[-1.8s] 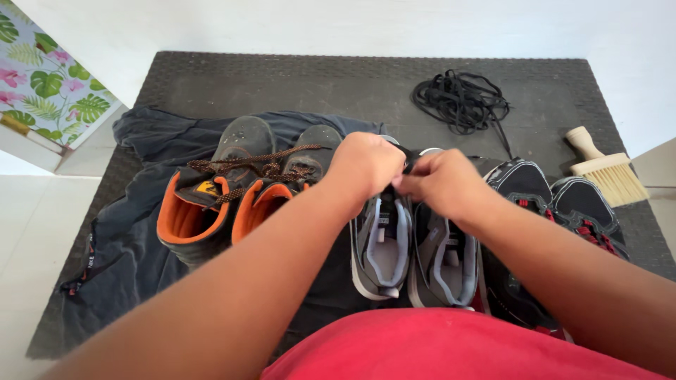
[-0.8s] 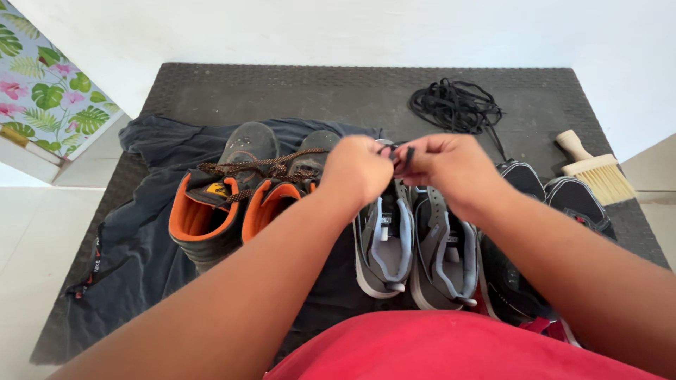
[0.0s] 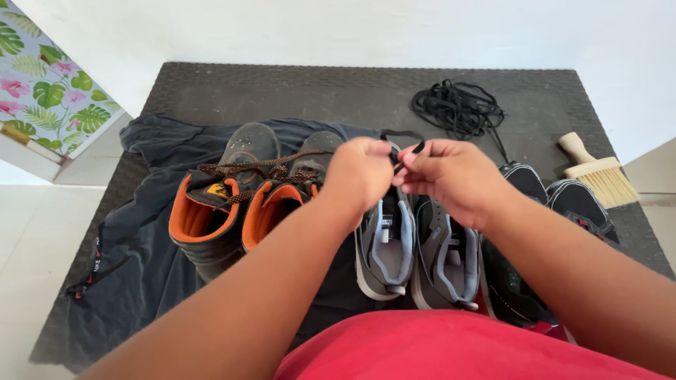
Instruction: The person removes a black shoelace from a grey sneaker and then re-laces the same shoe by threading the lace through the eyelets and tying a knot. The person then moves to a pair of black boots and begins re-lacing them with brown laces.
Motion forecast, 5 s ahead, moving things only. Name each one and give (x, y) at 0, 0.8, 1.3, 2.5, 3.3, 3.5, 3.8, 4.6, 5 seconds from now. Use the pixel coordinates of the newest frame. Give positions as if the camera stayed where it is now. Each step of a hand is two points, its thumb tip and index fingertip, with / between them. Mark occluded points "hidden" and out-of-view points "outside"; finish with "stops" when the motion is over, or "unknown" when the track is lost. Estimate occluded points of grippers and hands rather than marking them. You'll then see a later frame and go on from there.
black shoelace: (397, 155) (416, 128) (396, 166) (387, 169) (388, 163) (392, 161) (391, 153) (387, 141) (395, 146)
left hand: (392, 162)/(396, 152) (417, 138)/(409, 135) (382, 179)/(377, 175) (381, 176)/(376, 174) (393, 178)/(381, 191) (391, 170)/(381, 185) (392, 163)/(398, 168) (401, 151)/(403, 165) (403, 140)/(405, 137)
right hand: (412, 154)/(405, 161) (417, 151)/(403, 122) (418, 178)/(417, 170) (399, 197)/(401, 183) (396, 198)/(403, 185) (403, 201)/(405, 183) (400, 186)/(404, 182) (410, 176)/(399, 168) (404, 170)/(401, 174)

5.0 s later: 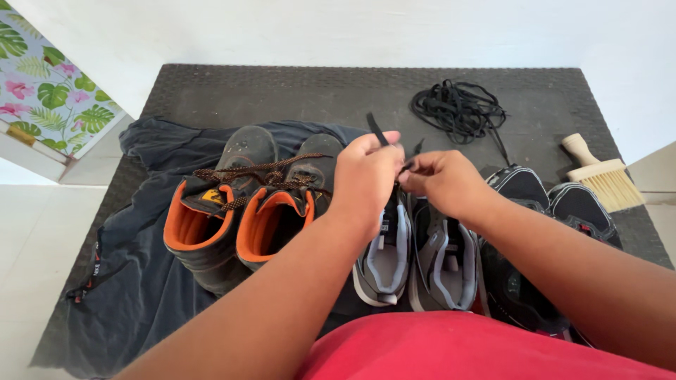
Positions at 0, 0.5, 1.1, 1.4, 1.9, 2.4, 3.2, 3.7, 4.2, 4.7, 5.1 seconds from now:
black shoelace: (391, 151) (377, 148) (372, 149) (385, 165) (355, 150) (376, 158) (377, 152) (370, 159) (388, 159) (393, 158) (394, 147)
left hand: (398, 146)/(400, 142) (386, 157)/(386, 166) (383, 163)/(387, 161) (380, 156)/(385, 158) (319, 98)/(326, 95) (397, 190)/(388, 187) (356, 152)/(344, 134) (369, 210)/(364, 193) (387, 165)/(380, 173) (389, 159)/(388, 170) (392, 167)/(383, 172)
right hand: (400, 175)/(398, 179) (403, 171)/(395, 160) (398, 168)/(397, 167) (398, 196)/(402, 188) (385, 202)/(390, 188) (392, 146)/(398, 155) (394, 198)/(391, 179) (397, 173)/(402, 171) (400, 183)/(408, 181) (388, 171)/(390, 179) (408, 166)/(399, 161)

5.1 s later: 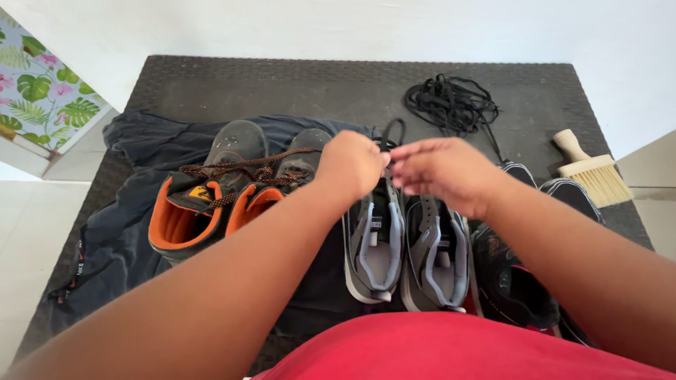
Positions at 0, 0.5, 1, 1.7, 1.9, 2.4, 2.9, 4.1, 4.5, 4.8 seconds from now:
black shoelace: (389, 142) (384, 157) (385, 151) (402, 151) (387, 151) (403, 149) (406, 143) (370, 158) (372, 158) (401, 159)
left hand: (386, 163)/(377, 168) (386, 176)/(382, 175) (390, 167)/(387, 169) (386, 164)/(393, 160) (383, 175)/(370, 183) (401, 145)/(400, 143) (395, 143)/(404, 128) (379, 202)/(369, 192) (372, 201)/(371, 197) (363, 196)/(365, 191)
right hand: (403, 162)/(394, 157) (402, 144)/(395, 150) (392, 192)/(384, 183) (391, 165)/(385, 171) (413, 126)/(404, 133) (387, 191)/(385, 193) (391, 190)/(384, 189) (382, 188)/(378, 188) (388, 186)/(383, 178) (474, 153)/(471, 146)

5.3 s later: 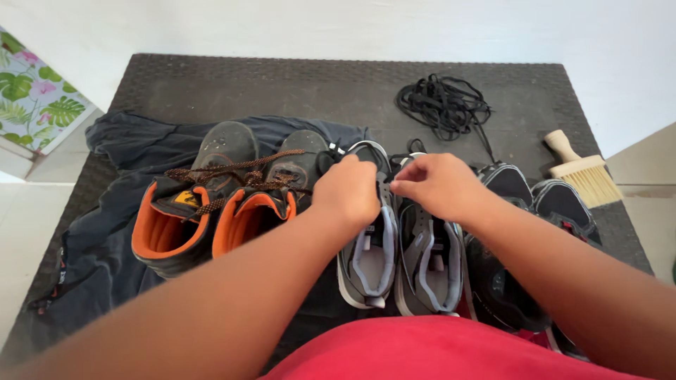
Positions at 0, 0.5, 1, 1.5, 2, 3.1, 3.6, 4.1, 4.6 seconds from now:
black shoelace: (375, 164) (376, 171) (386, 177) (369, 169) (369, 164) (369, 160) (384, 173) (379, 173) (387, 170)
left hand: (368, 194)/(367, 184) (374, 192)/(357, 176) (373, 181)/(369, 179) (368, 178)/(368, 165) (381, 167)/(378, 162) (376, 176)/(372, 177) (383, 175)/(382, 165) (379, 171)/(383, 173) (385, 182)/(386, 160)
right hand: (394, 189)/(402, 181) (387, 200)/(400, 179) (382, 200)/(397, 181) (379, 179)/(375, 171) (387, 175)/(381, 161) (383, 158)/(382, 150) (385, 176)/(387, 172) (394, 184)/(387, 161) (396, 173)/(392, 165)

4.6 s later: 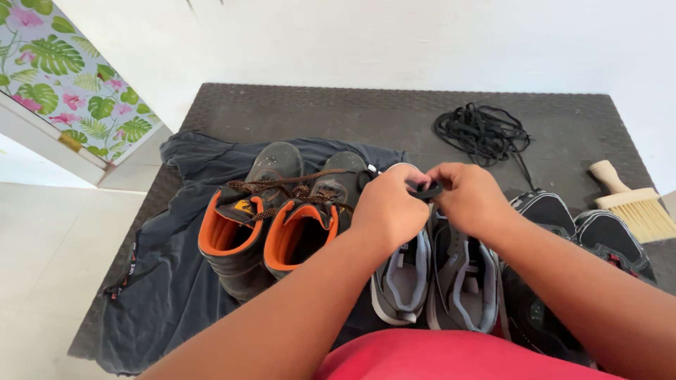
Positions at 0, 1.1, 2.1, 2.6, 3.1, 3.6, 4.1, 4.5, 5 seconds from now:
black shoelace: (423, 190) (413, 197) (399, 184) (366, 146) (372, 179) (416, 172) (443, 181) (427, 186) (433, 187)
left hand: (420, 200)/(422, 180) (417, 194)/(413, 196) (413, 207)/(405, 199) (382, 155)/(361, 149) (399, 228)/(391, 219) (410, 219)/(404, 202) (440, 180)/(449, 176) (419, 210)/(400, 186) (424, 181)/(420, 183)
right hand: (431, 193)/(427, 186) (414, 221)/(416, 205) (416, 173)/(409, 175) (412, 226)/(426, 201) (397, 203)/(401, 195) (451, 166)/(447, 172) (421, 211)/(414, 201) (448, 173)/(433, 171) (454, 207)/(447, 181)

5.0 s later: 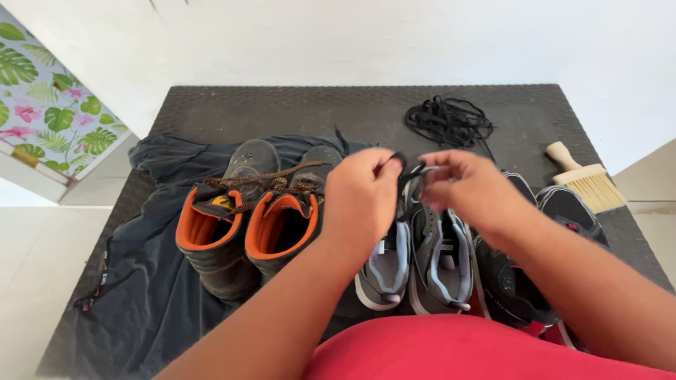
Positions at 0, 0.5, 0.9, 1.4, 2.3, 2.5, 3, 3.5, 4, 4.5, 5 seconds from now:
black shoelace: (406, 169) (426, 163) (421, 189) (459, 178) (455, 160) (442, 133) (440, 118) stops
left hand: (397, 161)/(394, 165) (414, 155)/(421, 166) (391, 199)/(385, 189) (359, 206)/(351, 190) (446, 169)/(439, 169) (411, 172)/(399, 147) (412, 175)/(400, 155) (370, 162)/(366, 145) (276, 178)/(267, 166) (283, 166)/(278, 172) (283, 154)/(276, 177)
right hand: (427, 188)/(419, 164) (392, 190)/(402, 199) (417, 174)/(407, 171) (481, 162)/(469, 158) (430, 184)/(416, 176) (447, 124)/(442, 123) (441, 146)/(452, 114) (401, 162)/(404, 152) (310, 183)/(330, 160) (321, 190)/(331, 172) (315, 215)/(321, 199)

